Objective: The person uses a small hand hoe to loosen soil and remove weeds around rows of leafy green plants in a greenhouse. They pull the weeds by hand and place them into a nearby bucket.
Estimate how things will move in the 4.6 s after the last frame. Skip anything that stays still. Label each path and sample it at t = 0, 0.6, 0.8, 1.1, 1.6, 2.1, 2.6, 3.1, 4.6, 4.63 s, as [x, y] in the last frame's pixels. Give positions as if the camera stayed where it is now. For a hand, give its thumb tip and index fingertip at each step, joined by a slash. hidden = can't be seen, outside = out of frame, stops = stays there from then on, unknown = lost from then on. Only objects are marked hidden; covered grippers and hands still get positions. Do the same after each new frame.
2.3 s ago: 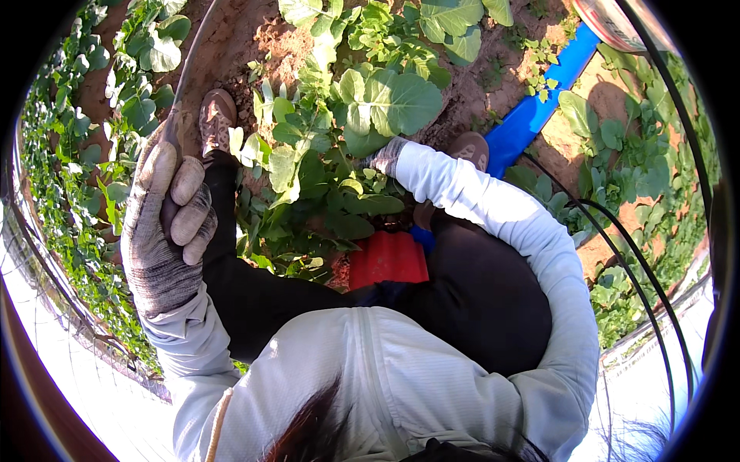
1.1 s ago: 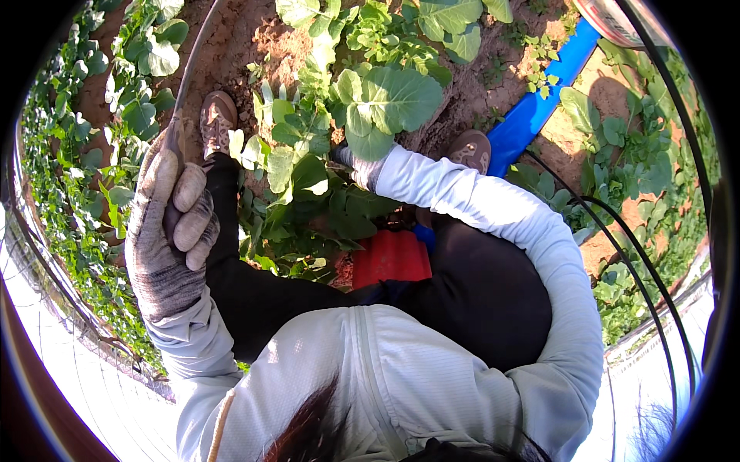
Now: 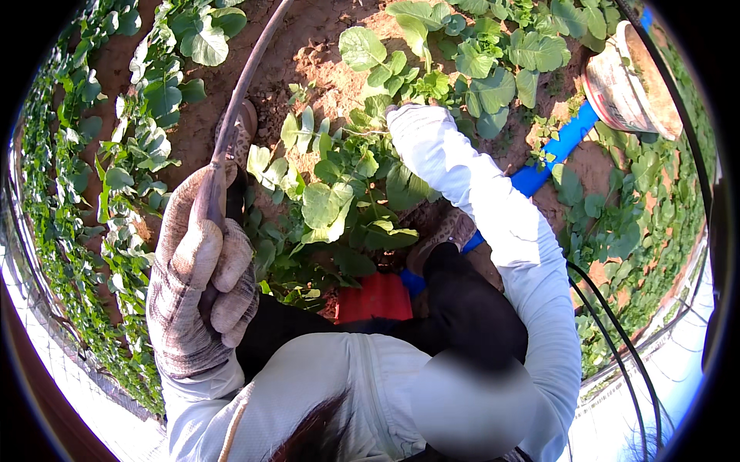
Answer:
small metal hand hoe: [235, 106] [257, 103] [263, 101] [266, 102] [276, 100] [260, 98] [209, 64] [63, 191] [104, 223] [104, 221]
leafy green weed sprig: [372, 125] [382, 125] [382, 125] [382, 126] [387, 128] [429, 109] [685, 103] [651, 71] stops
left hand: [203, 211]/[217, 171] [221, 205]/[234, 169] [226, 201]/[236, 166] [231, 198]/[243, 165] [239, 191]/[251, 162] [224, 201]/[236, 164] [166, 225]/[203, 163] [89, 274]/[96, 213] [114, 301]/[127, 348] [115, 298]/[126, 348]
right hand: [402, 127]/[402, 124] [408, 140]/[404, 134] [403, 145]/[399, 132] [404, 146]/[401, 135] [405, 148]/[401, 144] [444, 123]/[446, 111] [670, 88]/[670, 88] [505, 112]/[491, 88] [320, 98]/[335, 84] [319, 96]/[334, 85]

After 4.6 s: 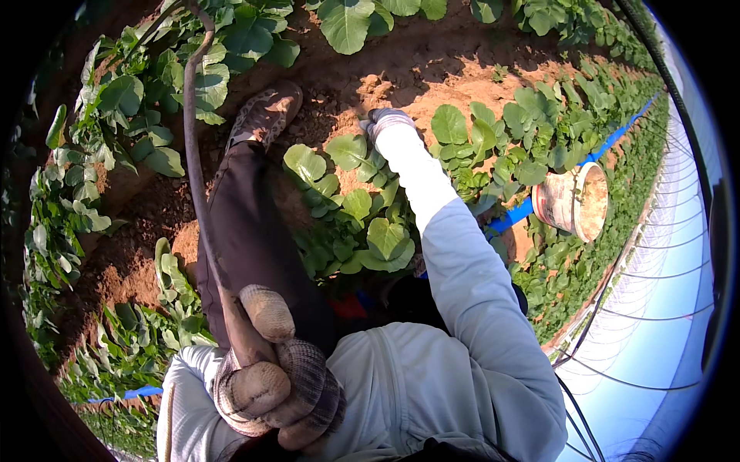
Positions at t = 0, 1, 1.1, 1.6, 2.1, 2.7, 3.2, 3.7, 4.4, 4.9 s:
small metal hand hoe: [194, 173] [362, 158] [393, 153] [552, 160] [511, 140] [520, 145] [519, 145] [514, 143] [517, 151] [511, 147]
left hand: [227, 333]/[254, 413] [323, 302]/[385, 258] [341, 276]/[396, 247] [515, 202]/[526, 204] [483, 181]/[488, 175] [485, 191]/[498, 195] [486, 192]/[496, 194] [482, 192]/[491, 193] [485, 194]/[494, 202] [478, 193]/[487, 194]
right hand: [360, 124]/[372, 119] [559, 170]/[561, 158] [539, 183]/[541, 174] [490, 183]/[490, 177] [500, 189]/[490, 176] [483, 166]/[484, 161] [484, 167]/[485, 165] [509, 177]/[510, 172] [544, 185]/[547, 178] [555, 213]/[557, 209]

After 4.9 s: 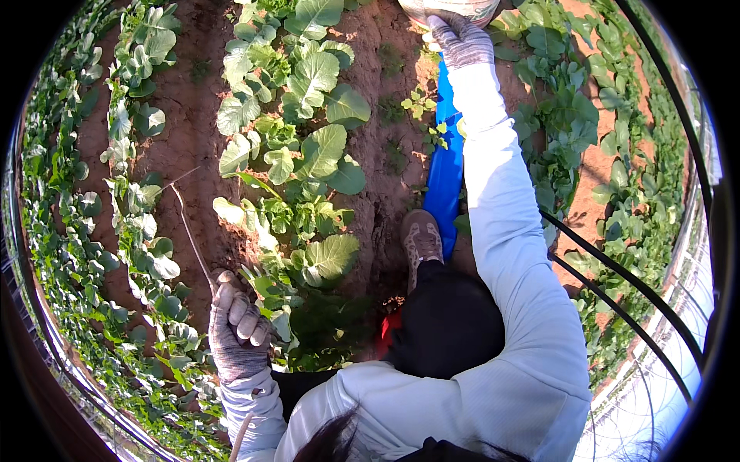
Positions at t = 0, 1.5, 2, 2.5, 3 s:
small yellow-green weed clump: [417, 104] [428, 120] [429, 118] [423, 122] [422, 117]
left hand: [222, 290]/[230, 275] [222, 298]/[226, 282] [223, 298]/[230, 293] [225, 299]/[230, 283] [223, 298]/[230, 282]
right hand: [428, 28]/[427, 19] [430, 124]/[439, 117] [427, 124]/[438, 120] [440, 128]/[443, 124] [439, 128]/[442, 119]

